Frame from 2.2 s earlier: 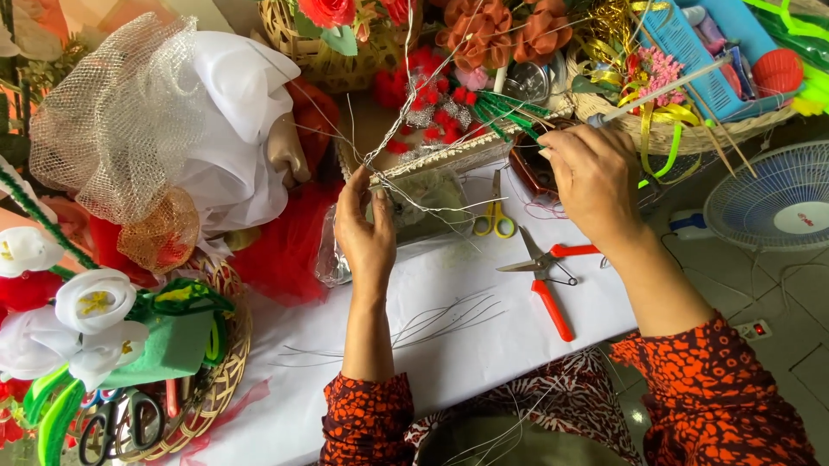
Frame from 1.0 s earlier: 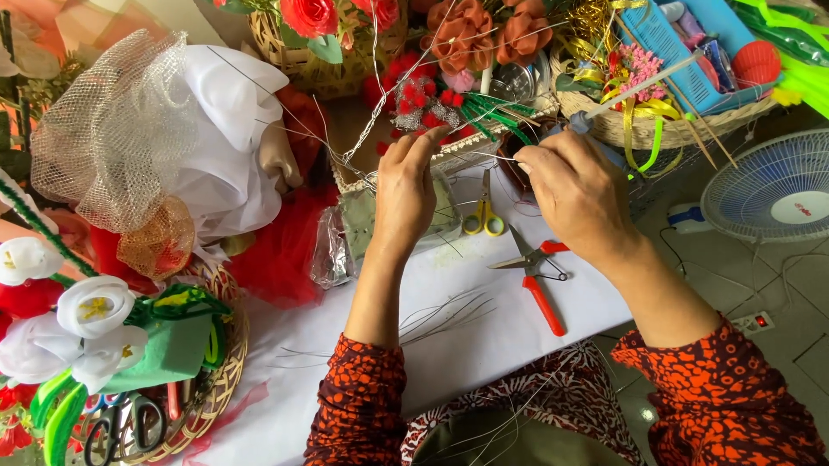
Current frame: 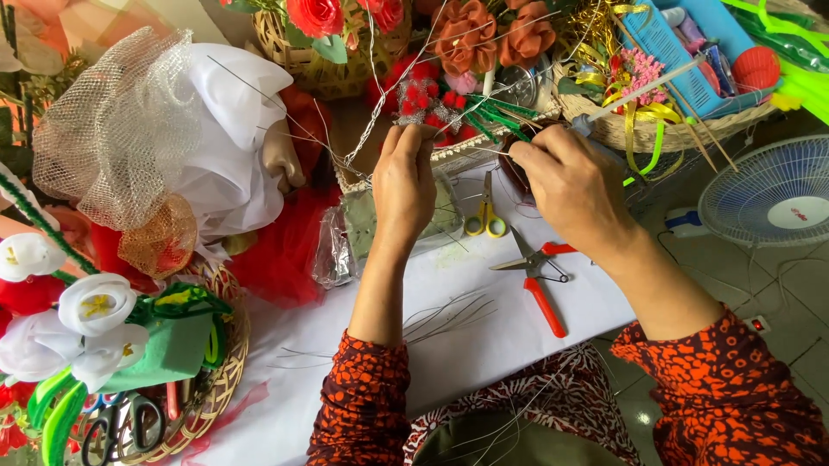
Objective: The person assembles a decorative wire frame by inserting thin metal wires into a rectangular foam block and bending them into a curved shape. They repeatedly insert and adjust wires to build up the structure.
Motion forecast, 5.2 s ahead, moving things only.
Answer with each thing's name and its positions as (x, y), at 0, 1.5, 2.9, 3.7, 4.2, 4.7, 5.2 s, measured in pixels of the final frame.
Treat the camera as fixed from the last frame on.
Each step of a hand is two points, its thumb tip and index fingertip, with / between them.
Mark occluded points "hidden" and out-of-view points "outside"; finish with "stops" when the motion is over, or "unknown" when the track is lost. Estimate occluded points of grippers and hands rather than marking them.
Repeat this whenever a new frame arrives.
thin metal wire strand: (473, 146) (495, 179) (492, 166) (496, 160) (511, 161) (505, 168) (502, 165)
left hand: (428, 142)/(440, 137) (429, 147)/(441, 141) (434, 154)/(448, 149) (450, 161)/(459, 114) (377, 176)/(378, 163) (420, 189)/(406, 167) (447, 161)/(437, 166)
right hand: (524, 154)/(516, 156) (533, 191)/(525, 183) (548, 169)/(538, 171) (537, 168)/(524, 165) (546, 164)/(531, 164) (549, 173)/(536, 170) (551, 172)/(543, 169)

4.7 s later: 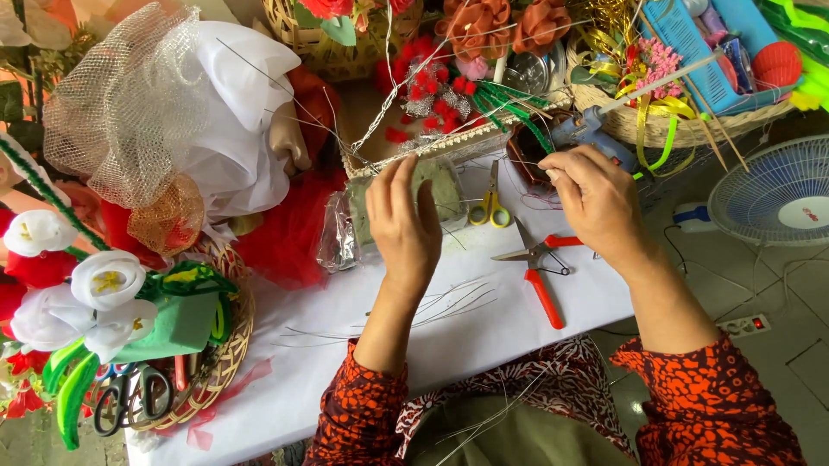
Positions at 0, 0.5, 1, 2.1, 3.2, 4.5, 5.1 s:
thin metal wire strand: (512, 160) (509, 157) (514, 156) (456, 204) (474, 178) (453, 171) (451, 169)
left hand: (425, 178)/(412, 156) (453, 150)/(444, 155) (444, 139)/(450, 146) (437, 149)/(433, 151) (435, 149)/(431, 156) (439, 149)/(439, 157) (437, 150)/(440, 162)
right hand: (556, 167)/(543, 164) (558, 166)/(551, 163) (569, 173)/(566, 159) (509, 196)/(498, 188) (499, 259)/(486, 246) (472, 172)/(466, 178) (460, 185)/(462, 176)

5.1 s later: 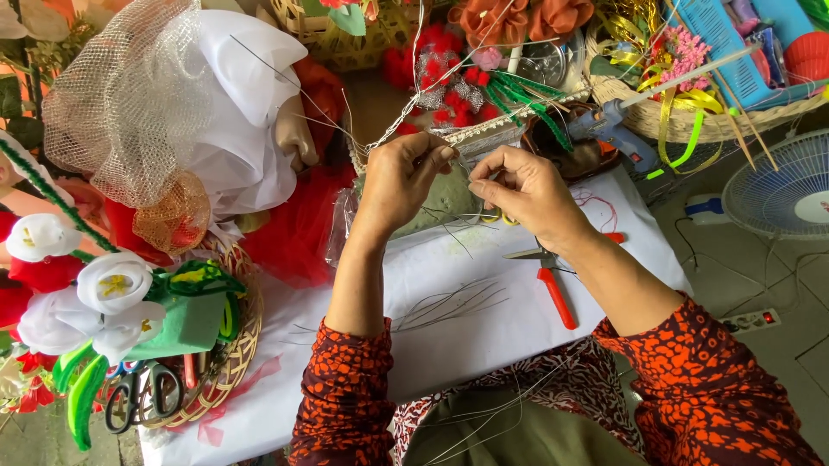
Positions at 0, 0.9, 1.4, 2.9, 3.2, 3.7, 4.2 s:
left hand: (450, 149)/(452, 161) (442, 157)/(447, 152) (447, 148)/(446, 158) (446, 146)/(440, 156) stops
right hand: (473, 184)/(475, 175) (478, 163)/(468, 159) (481, 172)/(474, 167) (480, 170)/(464, 171) (485, 167)/(474, 167) (478, 179)/(473, 173) (480, 170)/(480, 173)

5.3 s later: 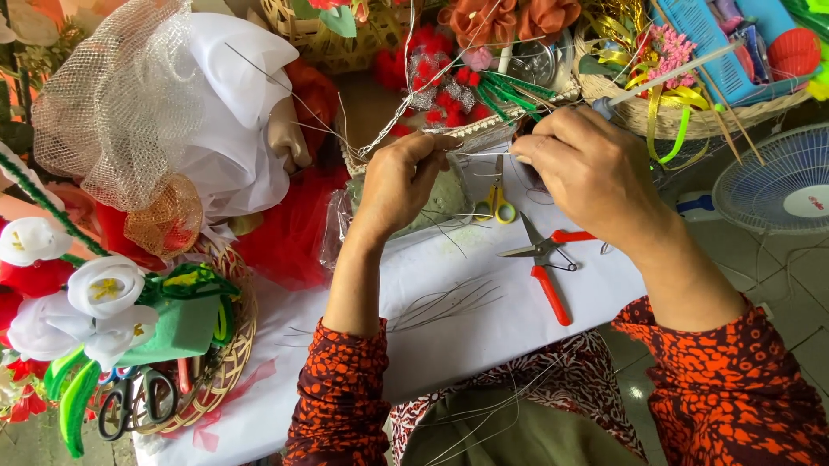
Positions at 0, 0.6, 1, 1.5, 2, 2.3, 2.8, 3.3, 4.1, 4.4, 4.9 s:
branched twisted wire frame: (382, 133) (386, 135) (387, 134) (385, 132) (382, 127) (379, 130) (375, 128) (404, 140) (399, 134) (401, 136) (409, 134)
thin metal wire strand: (483, 154) (484, 130) (486, 138) (492, 136) (505, 134) (528, 127) (526, 139) (552, 139) hidden hidden hidden
left hand: (442, 155)/(454, 148) (457, 159)/(452, 163) (464, 167)/(469, 138) (466, 153)/(482, 135) (468, 148)/(482, 128) (461, 153)/(470, 138) (451, 144)/(468, 130) (481, 161)/(479, 157) (480, 147)/(484, 148) (487, 154)/(489, 154) (493, 161)/(519, 140)
right hand: (525, 147)/(523, 148) (501, 94)/(509, 104) (512, 105)/(508, 119) (522, 117)/(513, 124) (522, 137)/(514, 113) (516, 94)/(508, 100) (481, 147)/(475, 137) (509, 140)/(494, 131) (531, 152)/(517, 150) (534, 109)/(528, 105) (513, 126)/(531, 116)

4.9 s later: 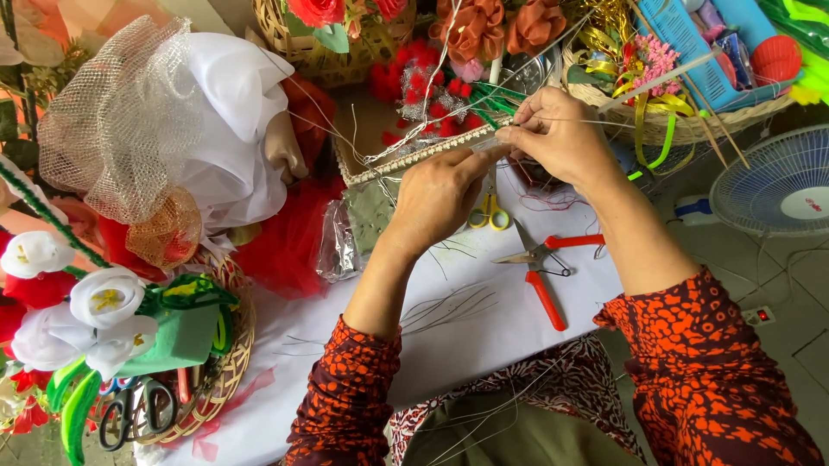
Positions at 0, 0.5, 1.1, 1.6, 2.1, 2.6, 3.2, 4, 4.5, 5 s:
branched twisted wire frame: (399, 144) (380, 137) (366, 139) (376, 145) stops
left hand: (480, 169)/(505, 148) (477, 153)/(483, 138) (461, 144)/(468, 129) (470, 157)/(487, 146) (463, 147)/(467, 147) (464, 144)/(469, 142) (466, 152)/(470, 149) (466, 153)/(471, 147) stops
right hand: (501, 134)/(517, 124) (526, 146)/(528, 140) (487, 187)/(483, 160) (550, 98)/(541, 108) (527, 126)/(502, 117) (525, 179)/(499, 133) (503, 196)/(518, 147) (516, 125)/(511, 138) (522, 194)/(521, 171) (542, 105)/(566, 112)

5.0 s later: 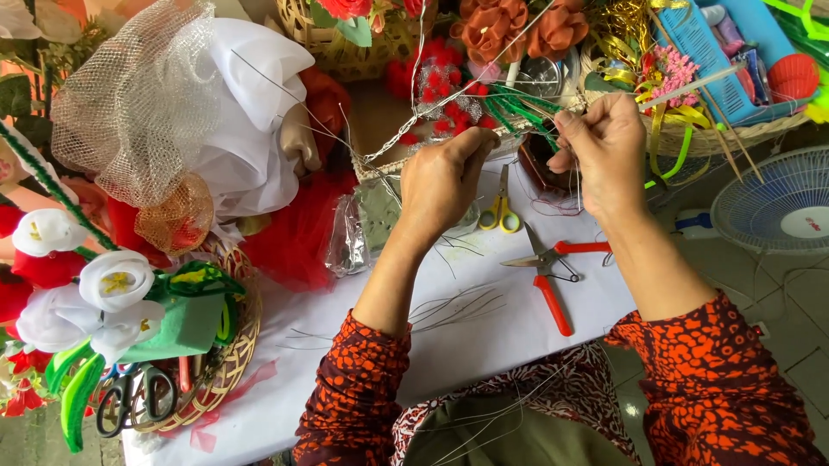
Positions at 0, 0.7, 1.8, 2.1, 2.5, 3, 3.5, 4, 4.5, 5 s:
left hand: (487, 148)/(492, 142) (484, 137)/(482, 137) (485, 142)/(486, 140) (485, 144)/(482, 147) (484, 144)/(488, 143) (476, 129)/(480, 127) (474, 130)/(479, 130) (478, 137)/(482, 136) (478, 131)/(482, 130) (465, 123)/(476, 119)
right hand: (564, 110)/(587, 119) (563, 183)/(540, 169) (565, 96)/(558, 101) (559, 75)/(556, 93) (554, 67)/(560, 78) (664, 81)/(664, 73) (590, 120)/(579, 98) (603, 97)/(584, 74) (588, 95)/(581, 60) (580, 141)/(579, 134)

